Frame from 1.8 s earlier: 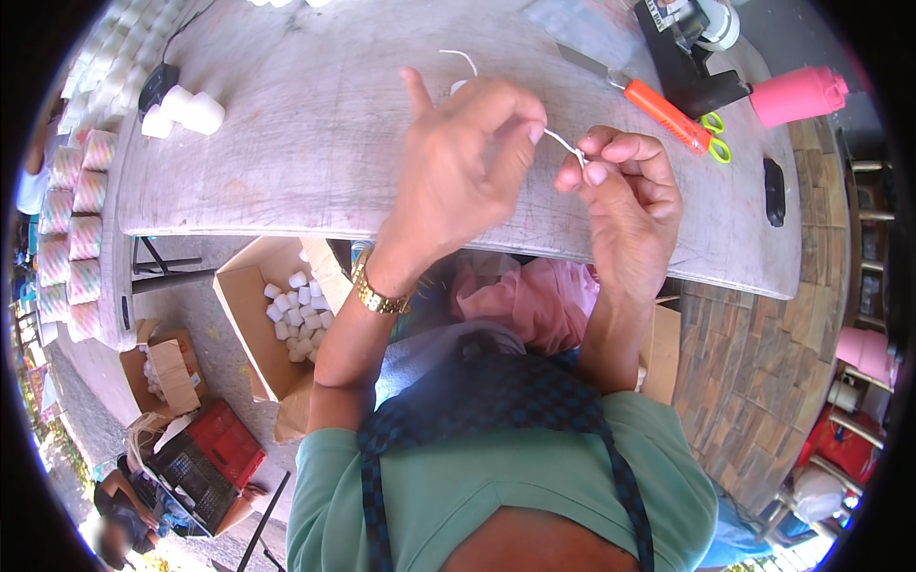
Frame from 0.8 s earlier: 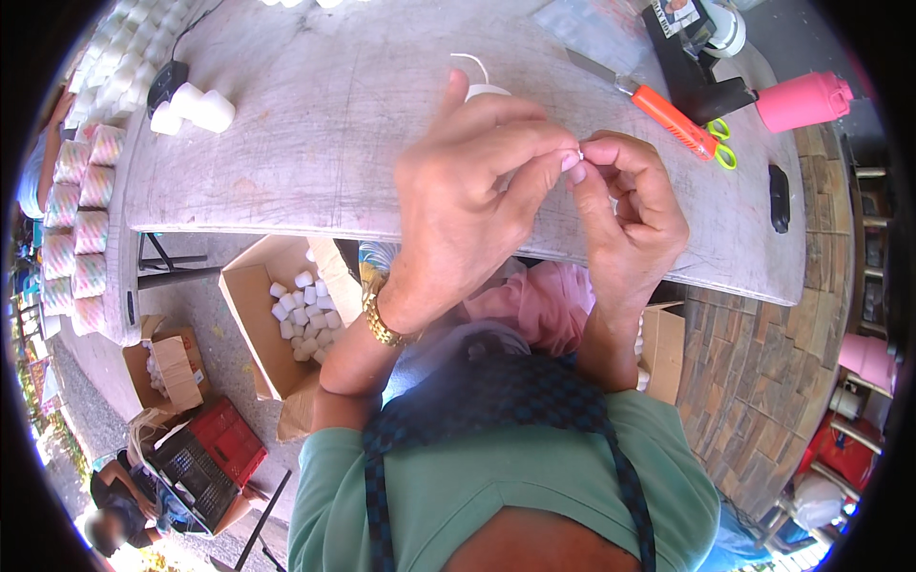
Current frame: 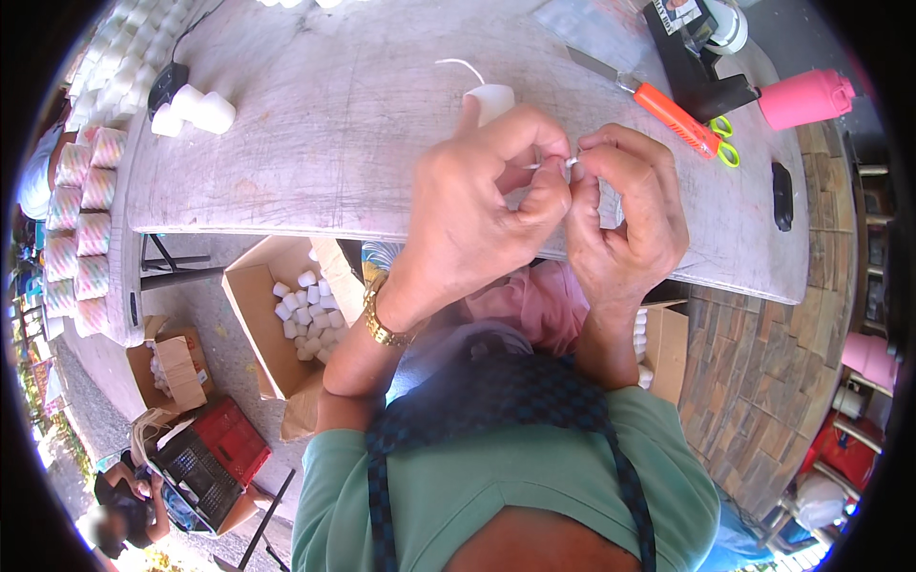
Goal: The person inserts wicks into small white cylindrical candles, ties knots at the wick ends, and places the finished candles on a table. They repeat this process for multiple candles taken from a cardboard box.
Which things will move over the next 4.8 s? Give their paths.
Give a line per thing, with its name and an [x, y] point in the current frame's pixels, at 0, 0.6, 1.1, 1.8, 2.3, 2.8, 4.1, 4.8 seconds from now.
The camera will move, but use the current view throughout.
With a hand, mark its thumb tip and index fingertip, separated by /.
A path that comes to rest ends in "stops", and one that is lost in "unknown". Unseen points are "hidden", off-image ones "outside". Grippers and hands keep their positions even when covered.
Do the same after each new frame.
white cylindrical candle: [491, 103] [491, 103] [491, 103] [491, 103] [491, 103] [548, 195] [506, 309] [516, 314]
white string wick: [568, 163] [573, 156] [559, 149] [569, 155] [484, 70] [570, 164] hidden [619, 257]
pink cloth: [534, 305] [534, 305] [534, 305] [534, 305] [534, 305] [534, 305] [534, 305] [572, 303]
left hand: [538, 161]/[552, 160] [536, 162]/[567, 152] [526, 141]/[532, 137] [545, 156]/[547, 154] [531, 139]/[482, 58] [561, 192]/[563, 154] [452, 337]/[530, 227] [510, 347]/[521, 242]
right hand: [582, 167]/[587, 152] [595, 167]/[594, 146] [589, 162]/[593, 141] [584, 159]/[590, 146] [662, 141]/[649, 134] [587, 159]/[564, 152] [651, 239]/[654, 201] [641, 300]/[627, 313]

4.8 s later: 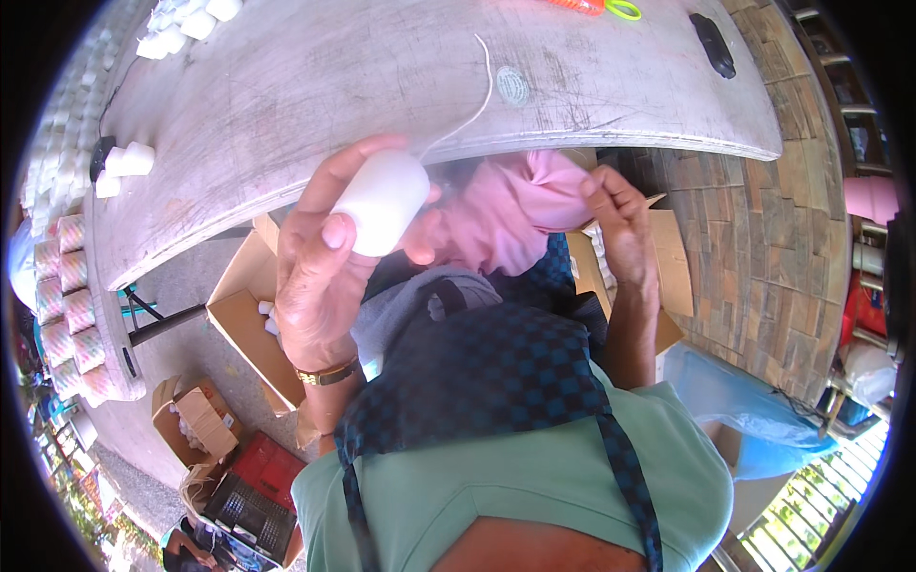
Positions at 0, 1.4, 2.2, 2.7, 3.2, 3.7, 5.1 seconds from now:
white cylindrical candle: [381, 202] [441, 262] [456, 241] [441, 260] [460, 318] [454, 324] [448, 313]
white string wick: [479, 107] [504, 151] [523, 178] [449, 226] [423, 317] [458, 359] [441, 349]
pink cloth: [515, 210] [586, 260] [550, 245] [534, 236] [500, 230] [481, 236] [457, 232]
left hand: [339, 217]/[388, 143] [380, 281]/[445, 178] [397, 229]/[481, 196] [377, 266]/[488, 213] [407, 333]/[526, 275] [413, 340]/[525, 287] [405, 337]/[510, 269]
right hand: [584, 180]/[576, 201] [525, 244]/[524, 210] [469, 219]/[446, 196] [495, 215]/[473, 192] [480, 245]/[473, 223] [485, 252]/[492, 233] [462, 251]/[493, 248]

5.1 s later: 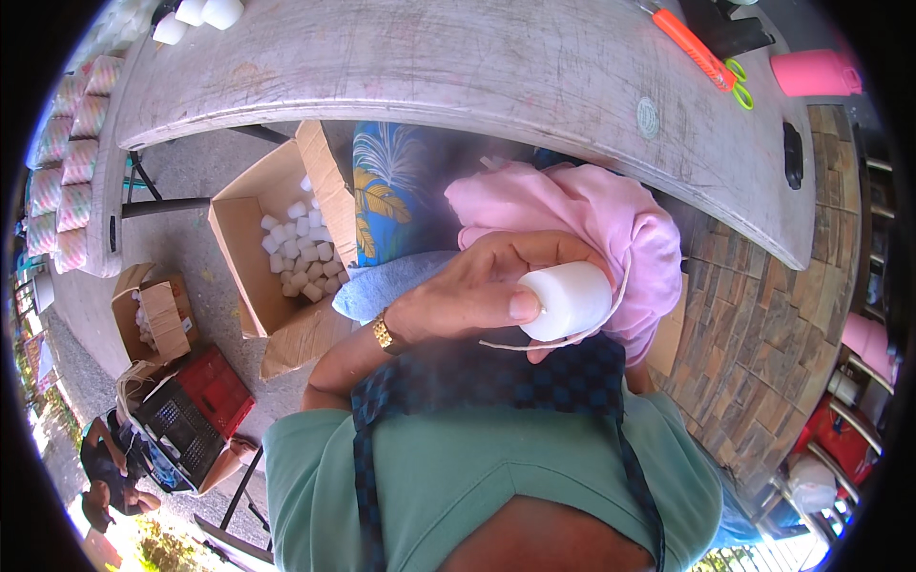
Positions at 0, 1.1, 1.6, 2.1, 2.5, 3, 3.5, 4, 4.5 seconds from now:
white cylindrical candle: [565, 300] [512, 227] [526, 236] [511, 355] [519, 373] [502, 292] [494, 201] [486, 163] [506, 169]
white string wick: [584, 336] [541, 304] [591, 293] [588, 382] [585, 395] [603, 343] [566, 275] [529, 215] [539, 224]
pink cloth: [601, 229] [598, 230] [596, 221] [560, 260] [557, 268] [578, 243] [582, 252] [591, 216] [591, 216]
left hand: [539, 312]/[602, 278] [464, 205]/[566, 202] [506, 197]/[582, 209] [481, 384]/[575, 341] [492, 405]/[570, 368] [479, 316]/[558, 258] [530, 240]/[516, 150] [496, 165]/[489, 113] [498, 157]/[518, 134]
right hand: [592, 247]/[603, 254] [550, 230]/[559, 226] [534, 250]/[541, 238] [531, 269]/[530, 248] [519, 277]/[517, 252] [506, 262]/[504, 236] [517, 237]/[506, 210] [630, 423]/[623, 428] [701, 552]/[708, 569]

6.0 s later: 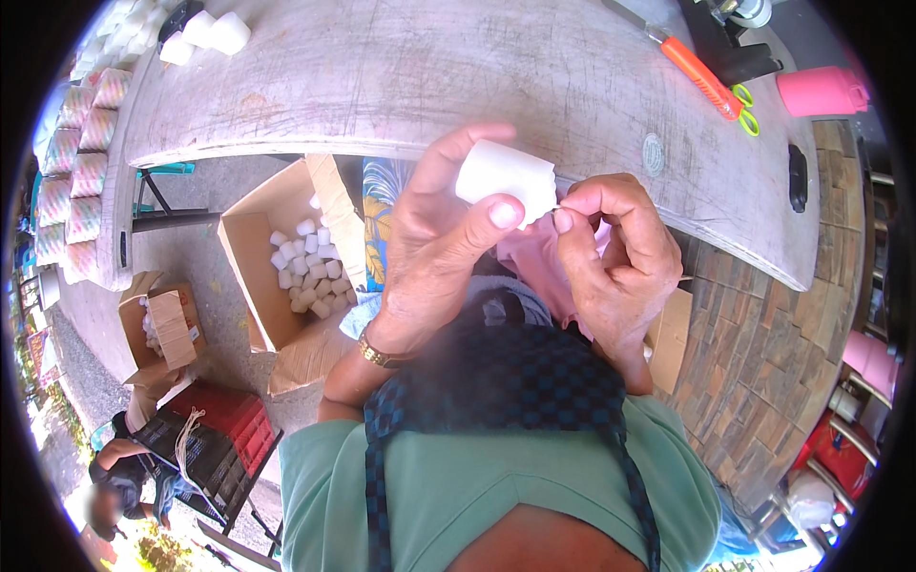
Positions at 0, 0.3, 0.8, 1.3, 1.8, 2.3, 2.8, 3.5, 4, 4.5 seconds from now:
white cylindrical candle: [507, 180] [510, 182] [542, 221] [543, 208] [544, 287] [571, 318] [574, 323] [568, 314] [549, 280] [526, 285]
white string wick: [555, 209] [555, 213] [587, 220] [616, 227] [644, 234] [631, 297] [641, 300] [712, 244] [595, 237] [617, 290]
left hand: [516, 196]/[501, 124] [526, 203]/[504, 129] [556, 244]/[549, 166] [569, 246]/[545, 147] [568, 305]/[592, 259] [595, 335]/[589, 315] [604, 342]/[594, 320] [588, 344]/[610, 303] [595, 237]/[606, 240] [564, 289]/[564, 287]
right hand: [566, 211]/[575, 200] [564, 209]/[574, 202] [556, 210]/[556, 184] [531, 224]/[530, 188] [691, 231]/[648, 257] [722, 252]/[695, 272] [751, 254]/[717, 273] [737, 273]/[710, 252] [585, 291]/[589, 283] [670, 266]/[638, 260]

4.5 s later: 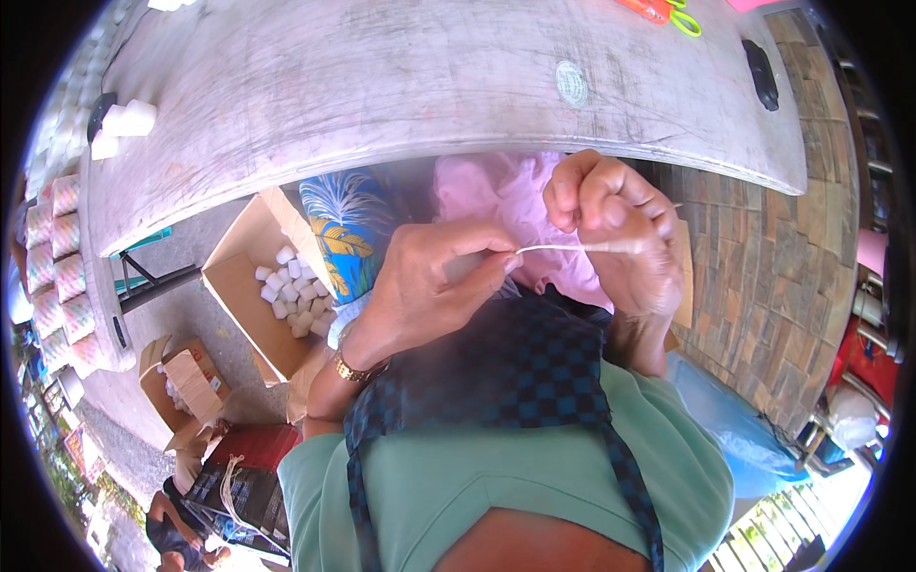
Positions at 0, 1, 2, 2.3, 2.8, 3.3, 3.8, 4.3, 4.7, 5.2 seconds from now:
white cylindrical candle: [465, 266] [482, 257] [452, 229] [445, 226] [419, 233] [406, 232] [375, 212] [376, 219] hidden hidden
white string wick: [561, 247] hidden [521, 204] [514, 197] [514, 222] [496, 202] [471, 188] [470, 180] [509, 195] [498, 211]
left hand: [507, 259]/[509, 257] [514, 226]/[536, 195] [509, 215]/[504, 203] [504, 215]/[507, 202] [471, 219]/[476, 211] [437, 173]/[435, 167] [406, 147]/[400, 144] [412, 158]/[405, 152] [413, 207]/[413, 203] [452, 217]/[456, 210]
right hand: [609, 207]/[571, 208] [523, 215]/[542, 217] [528, 204]/[532, 184] [523, 212]/[524, 196] [544, 220]/[569, 216] [550, 225]/[574, 225] [579, 220]/[558, 225] [516, 217]/[525, 201] [601, 182]/[610, 171] [522, 205]/[520, 175]

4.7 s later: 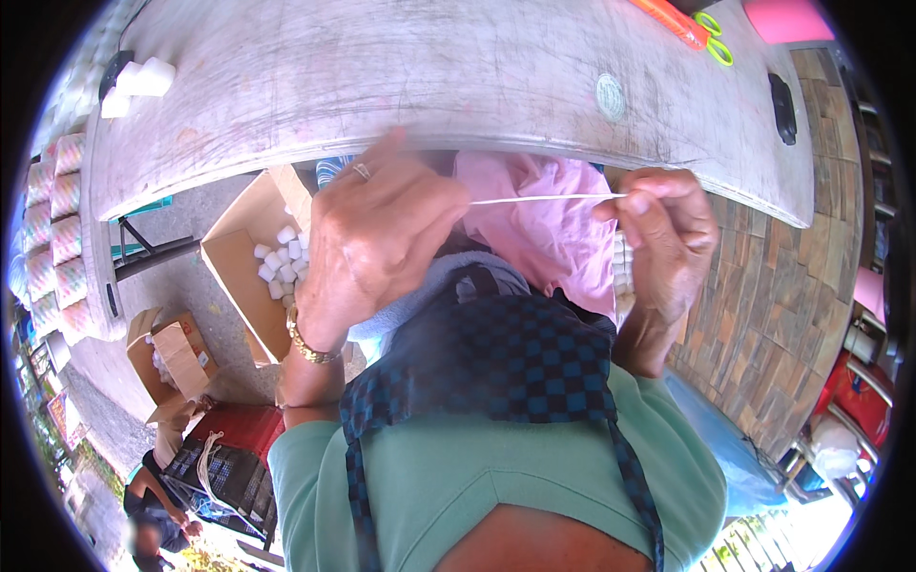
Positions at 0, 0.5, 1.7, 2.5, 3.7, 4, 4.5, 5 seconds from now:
white string wick: [544, 197] [531, 212] [506, 194] [485, 186] [490, 181] [484, 192] [503, 192] [522, 200]
left hand: [443, 198]/[445, 194] [481, 213]/[488, 206] [365, 122]/[435, 90] [375, 143]/[407, 70] [388, 156]/[386, 74] [413, 158]/[398, 74] [440, 159]/[397, 71] [451, 166]/[411, 68]
right hand: [632, 196]/[643, 187] [555, 209]/[559, 180] [521, 207]/[529, 192] [493, 192]/[505, 189] [499, 199]/[495, 170] [491, 211]/[479, 162] [511, 193]/[521, 171] [506, 181]/[517, 171]

